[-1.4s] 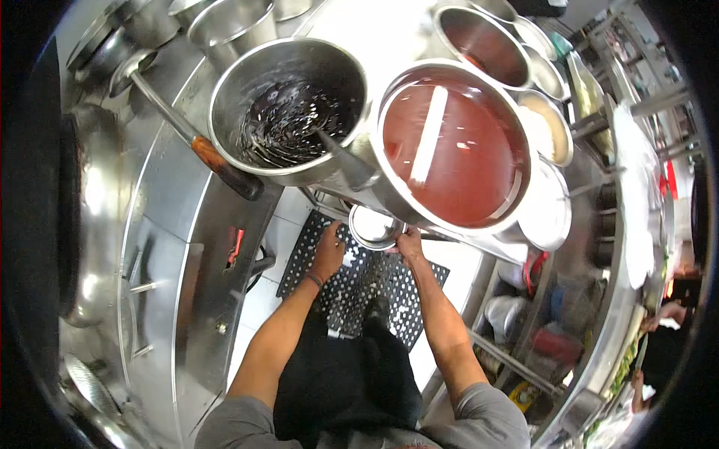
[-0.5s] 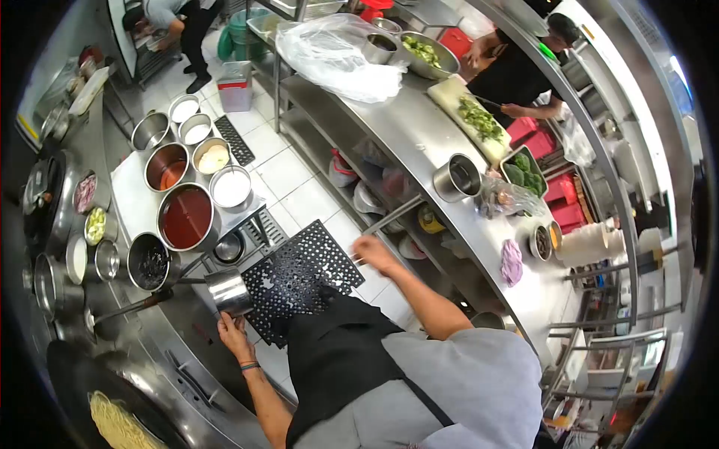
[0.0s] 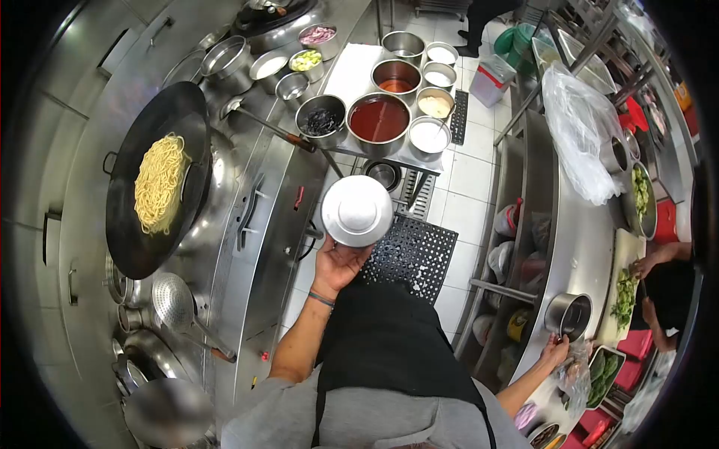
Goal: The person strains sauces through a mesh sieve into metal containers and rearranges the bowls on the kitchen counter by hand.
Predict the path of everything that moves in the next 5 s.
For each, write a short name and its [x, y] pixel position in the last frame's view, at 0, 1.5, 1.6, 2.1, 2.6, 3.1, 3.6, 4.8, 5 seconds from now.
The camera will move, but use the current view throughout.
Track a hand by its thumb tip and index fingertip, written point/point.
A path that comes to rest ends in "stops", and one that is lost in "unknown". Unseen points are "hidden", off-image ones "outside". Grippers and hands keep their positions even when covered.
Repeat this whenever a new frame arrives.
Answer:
steel container: [356, 211] hidden hidden [361, 261] [175, 356] [166, 339] [166, 332] stops
steel sauce pot: [568, 315] [568, 314] [567, 314] [523, 287] [464, 253] [297, 303] [241, 290] [239, 307] [236, 307]
long ladle with wooden grip: hidden hidden hidden [193, 337] [193, 337] [193, 337] [183, 330] [190, 307] [190, 307]
right hand: [566, 334]/[564, 335] [563, 334]/[564, 333] [565, 328]/[565, 328] [526, 291]/[527, 291] [476, 281]/[476, 279] [299, 333]/[299, 317] [238, 305]/[236, 296] [238, 330]/[238, 320] [234, 331]/[234, 321]

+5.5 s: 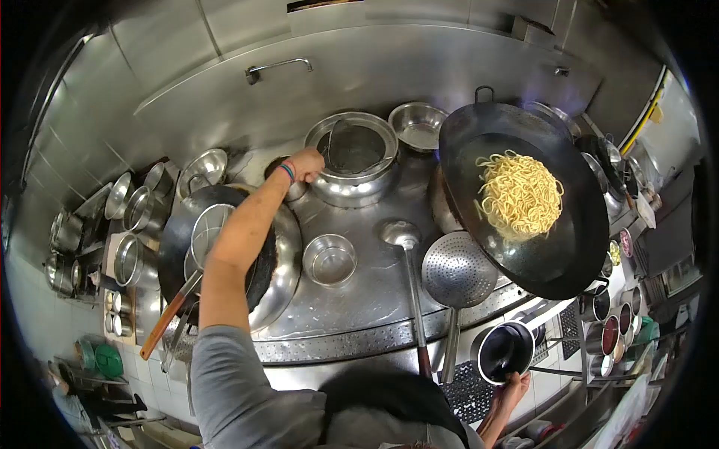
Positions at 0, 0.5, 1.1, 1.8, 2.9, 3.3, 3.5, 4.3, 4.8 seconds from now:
steel sauce pot: [503, 352] [492, 350] [494, 355] [409, 301] [335, 247] [330, 244] [327, 243] [302, 239] [300, 249]
fine mesh sieve with metal handle: [346, 146] [308, 71] [293, 151] [310, 269] [319, 267] stops
left hand: [321, 165]/[317, 169] [279, 143]/[276, 138] [274, 196]/[273, 190] [281, 354]/[294, 355] [295, 345]/[309, 345] stops
right hand: [509, 376]/[519, 369] [502, 368]/[511, 366] [504, 369]/[513, 368] [443, 298]/[454, 299] [372, 223]/[374, 225] [361, 221]/[362, 218] [355, 221]/[356, 217] [333, 235]/[332, 239] [332, 245]/[334, 249]

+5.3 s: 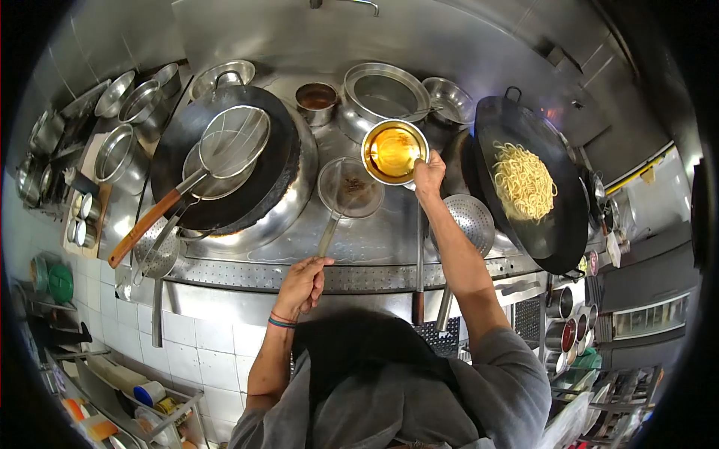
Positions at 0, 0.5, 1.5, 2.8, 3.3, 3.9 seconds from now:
steel sauce pot: [394, 152] [439, 145] stops
fine mesh sieve with metal handle: [351, 189] [358, 183] [359, 170] hidden [274, 75] [335, 31]
long ladle with wooden grip: [419, 241] [419, 241] [422, 230] [400, 69] [363, 49] [384, 69]
left hand: [320, 259]/[332, 264] [320, 256]/[332, 263] [321, 248]/[332, 254] [296, 97]/[292, 100] [302, 83]/[299, 83] [278, 81]/[276, 82]
right hand: [418, 161]/[417, 159] [438, 162]/[445, 160] [416, 293]/[428, 287] [415, 82]/[418, 85] [390, 97]/[387, 78] [408, 129]/[411, 103]

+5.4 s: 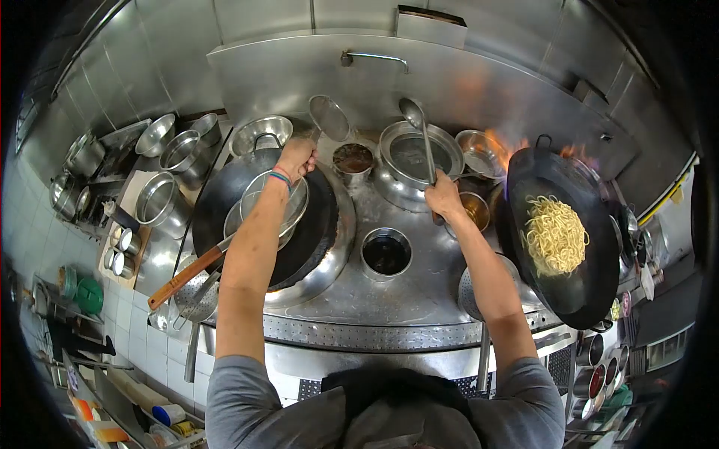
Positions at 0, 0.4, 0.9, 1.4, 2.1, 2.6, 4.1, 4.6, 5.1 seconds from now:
fine mesh sieve with metal handle: [328, 118] [345, 123] [345, 112] [351, 108] [429, 156] [421, 157] stops
long ladle with wooden grip: [427, 148] [438, 168] [410, 138] [444, 206] [474, 284] [472, 134] [410, 135] [458, 233] [458, 296]
left hand: [315, 146]/[314, 151] [331, 154]/[329, 162] [334, 155]/[330, 157] [340, 165]/[338, 163] [425, 175]/[428, 157] [401, 270]/[407, 250] [272, 350]/[272, 332] [288, 349]/[289, 331] [367, 272]/[364, 271]
right hand: [431, 186]/[434, 173] [447, 177]/[452, 182] [423, 183]/[424, 168] [455, 277]/[462, 251] [464, 360]/[477, 339] [473, 197]/[477, 178] [420, 186]/[421, 169] [457, 313]/[468, 289] [449, 355]/[461, 336]

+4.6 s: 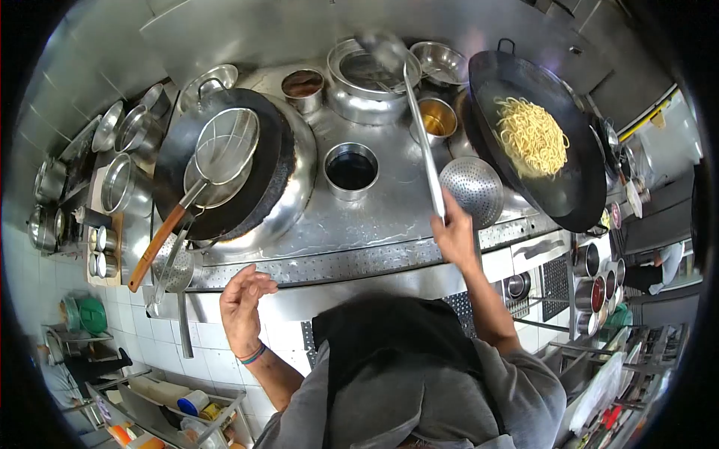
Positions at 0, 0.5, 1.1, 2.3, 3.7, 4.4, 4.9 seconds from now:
steel container: [351, 171] [351, 171] [355, 169] [522, 294] [611, 321] [613, 252] [605, 253]
long ladle with wooden grip: [418, 123] [427, 199] [429, 199] [431, 219] stops
purple cloth: hidden hidden hidden outside [535, 404] [525, 386] [538, 380]
left hand: [255, 285]/[253, 266] [332, 189]/[329, 191] [329, 172]/[329, 174] [522, 267]/[519, 272] [612, 301]/[611, 302] [607, 242]/[605, 243] [599, 242]/[596, 243]
right hand: [436, 216]/[443, 188] [439, 268]/[447, 246] [462, 274]/[467, 259] [486, 425]/[492, 424] [531, 407]/[531, 399] [524, 389]/[522, 387] [537, 385]/[534, 383]

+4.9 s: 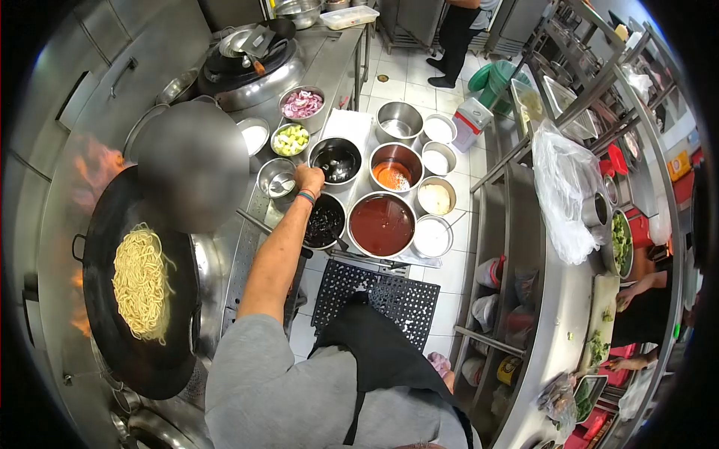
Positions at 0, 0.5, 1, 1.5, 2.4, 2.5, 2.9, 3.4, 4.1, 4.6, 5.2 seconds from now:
steel sauce pot: [136, 352] [136, 352] [136, 352] [136, 352] [136, 352] [136, 352] [136, 352] [136, 352] [133, 360] [123, 371] [167, 432]
purple cloth: [438, 364] [440, 358] [443, 364] [489, 396] hidden hidden hidden hidden hidden hidden hidden
left hand: [314, 168]/[314, 173] [315, 173]/[312, 178] [314, 168]/[312, 174] [301, 185]/[289, 174] outside unknown
right hand: [449, 359]/[443, 361] [445, 352]/[443, 352] [450, 353]/[446, 353] [491, 390]/[494, 389] outside unknown

